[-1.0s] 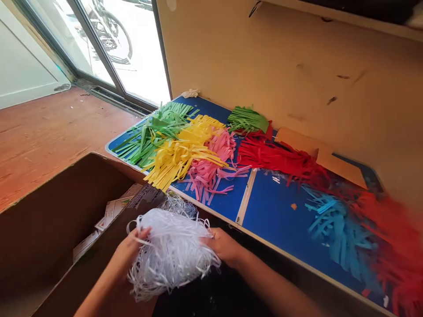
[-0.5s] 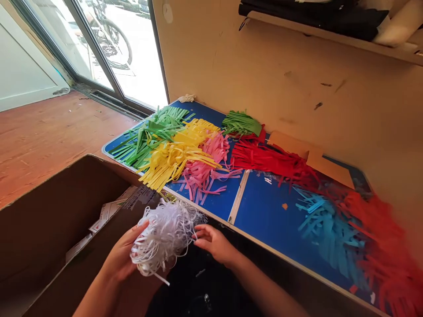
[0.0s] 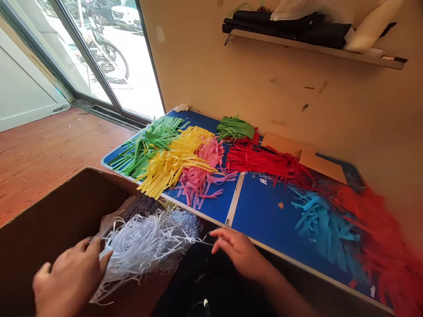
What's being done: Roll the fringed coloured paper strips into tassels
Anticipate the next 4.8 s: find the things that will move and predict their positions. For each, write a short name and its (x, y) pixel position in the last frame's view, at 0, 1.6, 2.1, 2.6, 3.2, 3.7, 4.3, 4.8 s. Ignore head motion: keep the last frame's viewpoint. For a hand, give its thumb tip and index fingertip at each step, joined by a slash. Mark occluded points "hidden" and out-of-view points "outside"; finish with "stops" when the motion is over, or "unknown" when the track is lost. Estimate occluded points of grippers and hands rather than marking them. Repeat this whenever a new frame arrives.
orange fringed paper strip: (360, 204) (360, 204) (356, 202) (351, 194) (291, 186) (251, 195) (260, 206) (257, 207)
single white ribbon: (205, 242) hidden hidden hidden hidden hidden (245, 262) (245, 262)
right hand: (210, 242)/(201, 240) (414, 228)/(397, 239) (382, 201)/(387, 206) (363, 191)/(356, 194) unknown

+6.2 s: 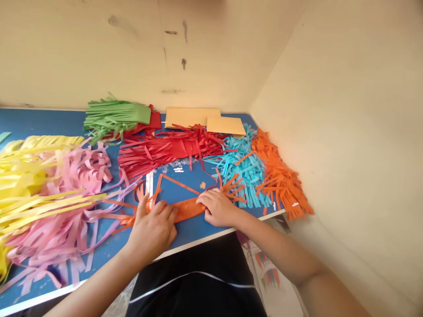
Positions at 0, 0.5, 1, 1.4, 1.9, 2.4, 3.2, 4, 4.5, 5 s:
orange fringed paper strip: (187, 209) (184, 207) (183, 206) (183, 203) (181, 206) (182, 208) (181, 206) stops
left hand: (173, 221)/(178, 214) (171, 216)/(172, 214) (173, 204)/(166, 214) (170, 206)/(174, 207) (176, 207)/(177, 209) (167, 215)/(167, 218) (169, 211)/(179, 212) (177, 209)/(177, 209) (174, 204)/(176, 207) (169, 208)/(173, 210)
right hand: (208, 211)/(197, 207) (199, 211)/(199, 207) (196, 198)/(203, 202) (194, 204)/(197, 201) (186, 206)/(190, 204) (198, 203)/(201, 205) (188, 205)/(189, 207) (186, 202)/(190, 206) stops

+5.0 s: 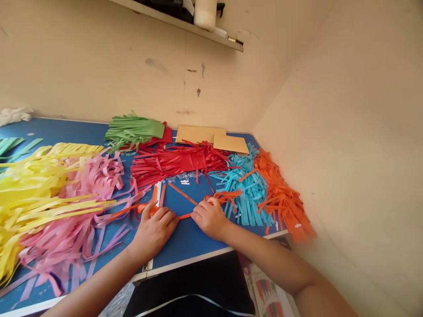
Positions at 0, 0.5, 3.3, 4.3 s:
orange fringed paper strip: (185, 216) (186, 218) (178, 279) (208, 314)
left hand: (175, 218)/(178, 221) (173, 220)/(168, 224) (189, 260)/(188, 258) (213, 271)/(211, 272)
right hand: (193, 212)/(194, 216) (201, 211)/(204, 213) (228, 194)/(225, 191) (218, 265)/(219, 263)

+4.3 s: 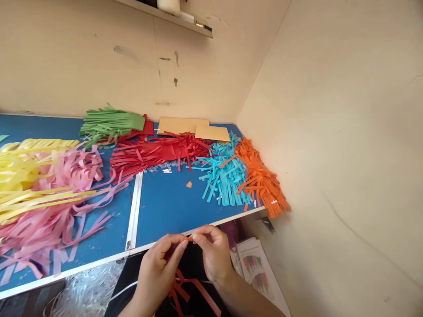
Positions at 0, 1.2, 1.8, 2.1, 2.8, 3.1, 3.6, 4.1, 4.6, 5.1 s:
orange fringed paper strip: (181, 275) (178, 267) (180, 263) (180, 265) (169, 282) (203, 289) (201, 275) (199, 263) (175, 277) (173, 290)
single white ribbon: (198, 281) (198, 281) (198, 281) (198, 281) (209, 274) (230, 258) (286, 232) (251, 260) (195, 244) (189, 242)
left hand: (187, 240)/(188, 244) (187, 245)/(187, 244) (187, 248)/(191, 246) (188, 248)/(192, 246) (184, 255)/(177, 262) (225, 259)/(220, 270) unknown
right hand: (192, 236)/(194, 235) (192, 240)/(189, 241) (194, 242)/(189, 243) (195, 243)/(190, 243) (222, 282)/(223, 280) (225, 256)/(226, 259) (366, 211)/(348, 206) (264, 225)/(255, 232) (198, 256)/(199, 270) (191, 250)/(190, 247)

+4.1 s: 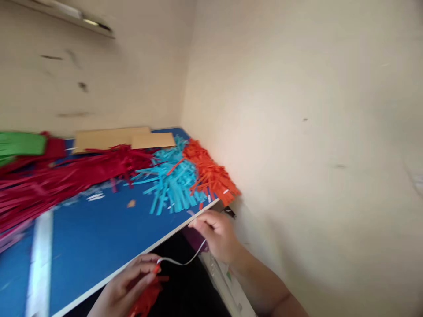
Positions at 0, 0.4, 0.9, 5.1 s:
orange fringed paper strip: (147, 295) outside outside hidden
single white ribbon: (185, 263) (132, 277) (129, 277) (179, 209)
left hand: (158, 280)/(160, 276) (121, 276)/(122, 276) (132, 284)/(136, 286) unknown
right hand: (199, 224)/(195, 233) (137, 290)/(141, 305) (131, 287)/(132, 283) (177, 150)/(177, 152)

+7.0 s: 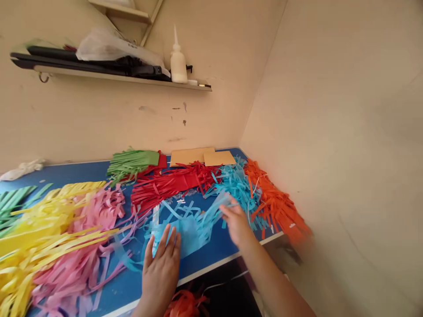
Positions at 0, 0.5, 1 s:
light blue fringed paper strip: (185, 234) (182, 235) (176, 239)
left hand: (168, 254)/(180, 234) (165, 244)/(177, 232) (173, 275)/(184, 251)
right hand: (225, 207)/(231, 192) (198, 242)/(183, 232) (194, 250)/(183, 248)

